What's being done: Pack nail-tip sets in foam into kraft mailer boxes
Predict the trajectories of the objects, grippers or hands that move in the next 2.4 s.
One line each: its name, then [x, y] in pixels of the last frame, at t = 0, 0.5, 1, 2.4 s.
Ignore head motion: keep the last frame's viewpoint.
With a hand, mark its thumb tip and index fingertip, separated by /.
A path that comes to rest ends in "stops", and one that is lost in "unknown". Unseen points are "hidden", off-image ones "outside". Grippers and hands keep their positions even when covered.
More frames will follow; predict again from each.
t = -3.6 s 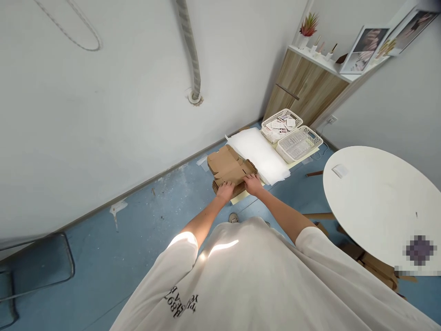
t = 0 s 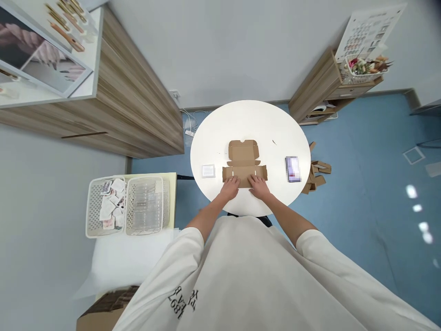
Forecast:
left hand: [237, 189]/[241, 181] [243, 183]/[244, 177] [243, 182]/[245, 172] [230, 179]/[227, 170]
right hand: [251, 190]/[248, 179] [252, 182]/[249, 177] [256, 159]/[253, 157] [249, 180]/[250, 164]

